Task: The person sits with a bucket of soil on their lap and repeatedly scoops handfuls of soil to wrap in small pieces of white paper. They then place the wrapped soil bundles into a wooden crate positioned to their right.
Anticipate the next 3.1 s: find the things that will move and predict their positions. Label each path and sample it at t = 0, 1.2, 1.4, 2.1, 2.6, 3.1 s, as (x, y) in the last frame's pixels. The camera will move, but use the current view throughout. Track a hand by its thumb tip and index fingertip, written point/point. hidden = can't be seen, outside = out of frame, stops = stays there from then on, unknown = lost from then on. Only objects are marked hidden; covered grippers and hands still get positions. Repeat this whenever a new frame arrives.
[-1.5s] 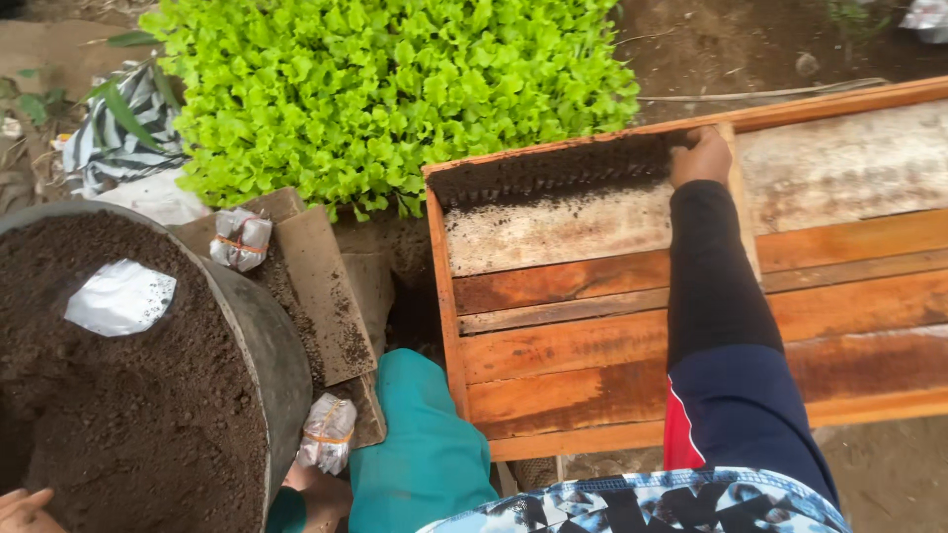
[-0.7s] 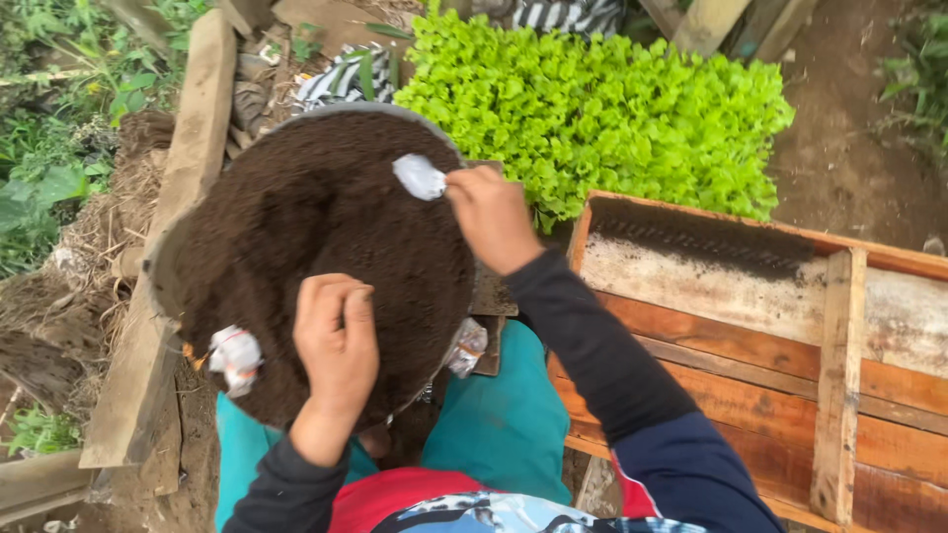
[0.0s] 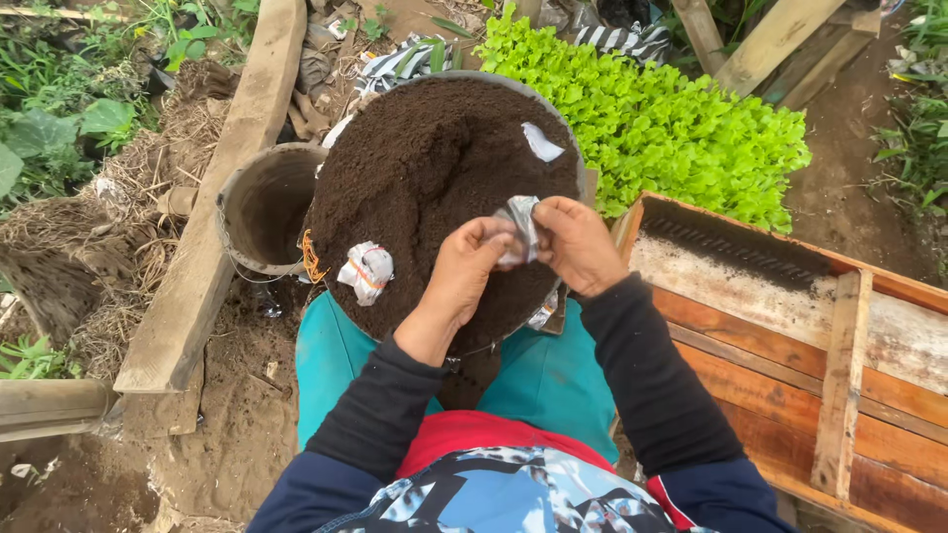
small translucent white bag: (517, 230) (495, 246) (481, 221) (455, 225) (480, 236) (494, 232)
left hand: (511, 237)/(513, 228) (506, 251)/(493, 216) (465, 216)/(476, 204) (445, 218)/(453, 204) (472, 241)/(482, 247) (475, 196)/(468, 185)
right hand: (532, 210)/(537, 214) (518, 247)/(510, 238) (454, 278)/(456, 256) (480, 160)/(483, 146) (493, 199)/(495, 164) (502, 244)/(493, 236)

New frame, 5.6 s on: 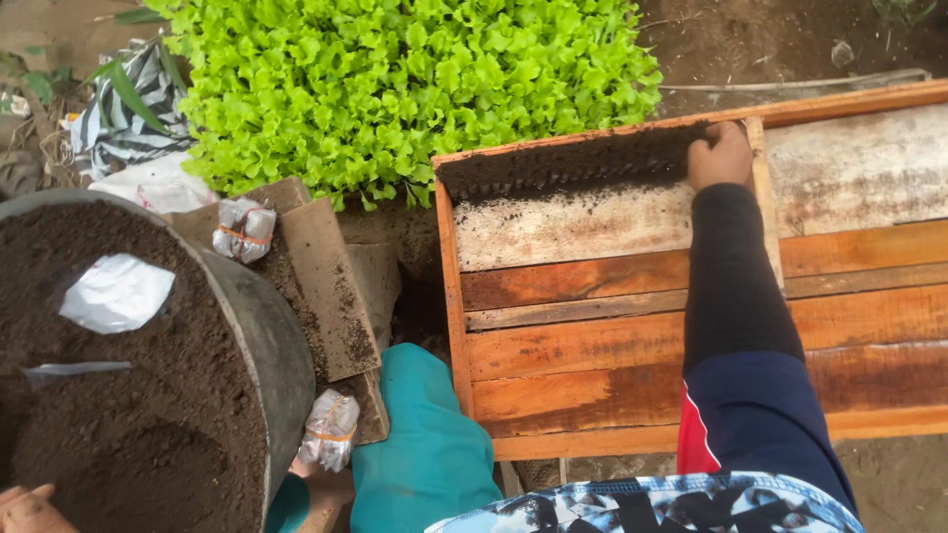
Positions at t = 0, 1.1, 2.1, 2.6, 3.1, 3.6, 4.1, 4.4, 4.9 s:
small translucent white bag: (77, 369) hidden (119, 492) outside (104, 450) (131, 442) (141, 464) (112, 457) (153, 443)
left hand: (24, 502)/(44, 496) outside outside outside outside/(31, 527) (68, 505)/(87, 489) outside/(78, 450) outside/(9, 500) outside/(39, 501)
right hand: (706, 147)/(706, 135) (124, 468)/(105, 431) outside (129, 457)/(98, 426) outside outside outside (113, 493)/(117, 430) outside

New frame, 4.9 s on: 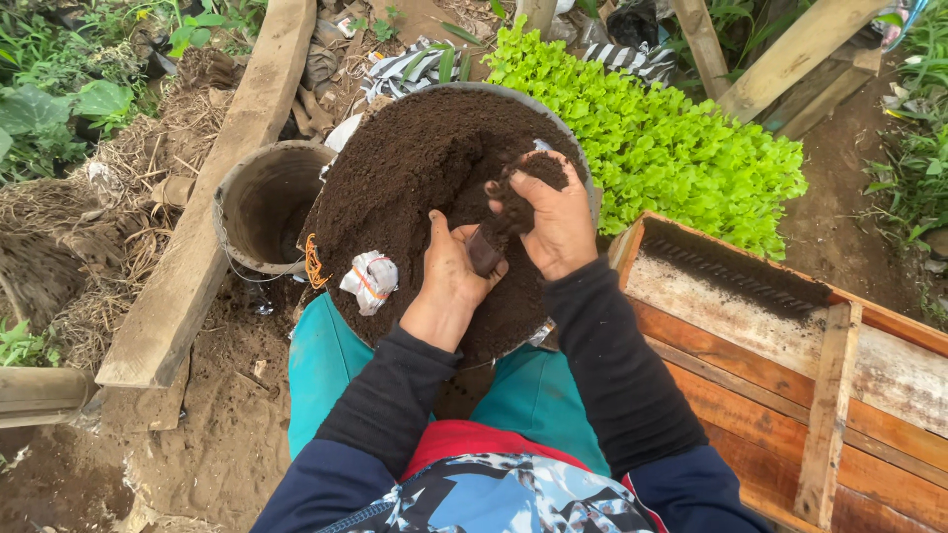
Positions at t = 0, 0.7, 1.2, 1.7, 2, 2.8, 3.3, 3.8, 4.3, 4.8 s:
small translucent white bag: (484, 249) (568, 210) (840, 312) (822, 313) hidden hidden hidden hidden hidden hidden
small translucent white bag: hidden hidden hidden hidden hidden (544, 153) (496, 244) (472, 256) (470, 254) (448, 230)
left hand: (433, 216)/(480, 227) (463, 181)/(501, 204) (479, 215)/(475, 217) unknown
right hand: (509, 175)/(528, 162) (583, 221)/(600, 205) (838, 314)/(851, 312) (829, 319)/(823, 314) (831, 288)/(838, 274) (542, 177)/(554, 180) (516, 236)/(519, 235) (486, 263)/(482, 254) (468, 280)/(469, 266) (449, 241)/(455, 223)

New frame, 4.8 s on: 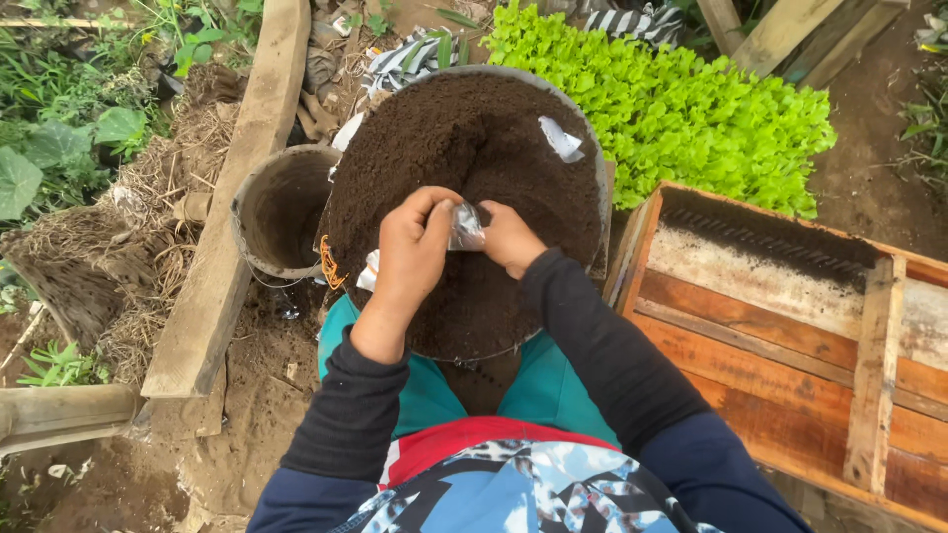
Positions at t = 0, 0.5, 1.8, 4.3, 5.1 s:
small translucent white bag: (465, 227) (491, 226) (463, 231) (870, 270) hidden
left hand: (446, 206)/(461, 200) (487, 234)/(500, 228) (441, 187)/(460, 212) unknown
right hand: (466, 236)/(471, 217) (522, 157)/(528, 131) (489, 215)/(495, 185) (852, 263)/(887, 270) (574, 147)/(576, 143)

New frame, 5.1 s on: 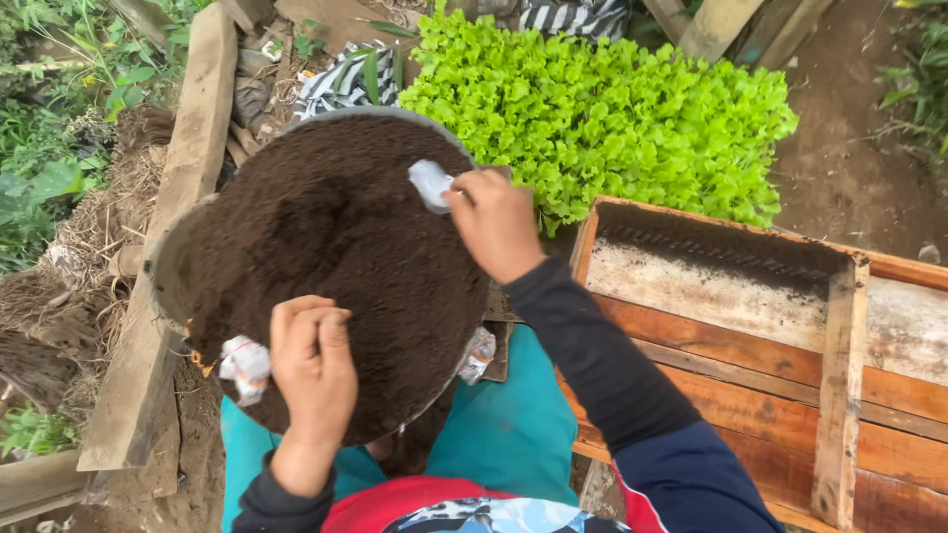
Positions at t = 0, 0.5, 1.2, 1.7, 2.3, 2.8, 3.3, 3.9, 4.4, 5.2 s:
small translucent white bag: (436, 187) (380, 260) (342, 313) (295, 310) (314, 302) (359, 300) (369, 316) (323, 306) (355, 299) (336, 300)
left hand: (329, 312)/(345, 319) (325, 310)/(339, 308) (339, 308)/(363, 313) (265, 308)/(270, 296) (299, 303)/(309, 294) (349, 307)/(371, 290) (344, 304)/(368, 291) (288, 259)/(316, 290) (300, 274)/(343, 277) (276, 262)/(311, 287)
right hand: (454, 198)/(460, 190) (393, 257)/(395, 255) (349, 343)/(347, 310) (339, 364)/(327, 326) (323, 239)/(336, 211) (356, 259)/(358, 227) (380, 335)/(373, 324) (359, 262)/(359, 223) (329, 237)/(343, 212) (355, 326)/(387, 302)

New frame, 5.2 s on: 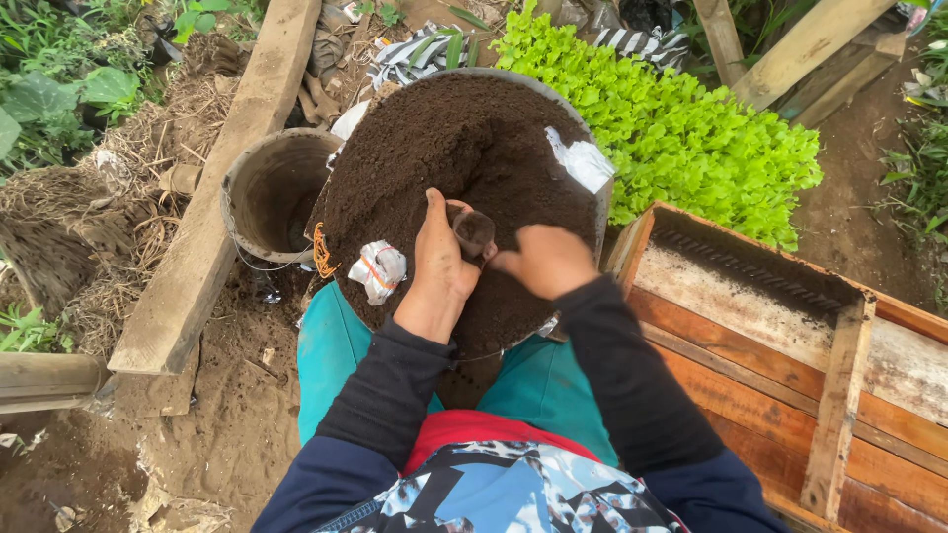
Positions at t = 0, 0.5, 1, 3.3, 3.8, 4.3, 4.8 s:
small translucent white bag: (474, 234) (486, 242) (521, 225) (850, 308) (859, 302) (859, 302) hidden
left hand: (429, 190)/(459, 217) (437, 199)/(475, 216) (453, 192)/(498, 201) unknown
right hand: (490, 259)/(512, 247) (509, 179)/(523, 164) (525, 237)/(539, 212) (842, 319)/(843, 313) (860, 328)/(865, 317) (829, 301)/(823, 321) (652, 224)/(646, 225)

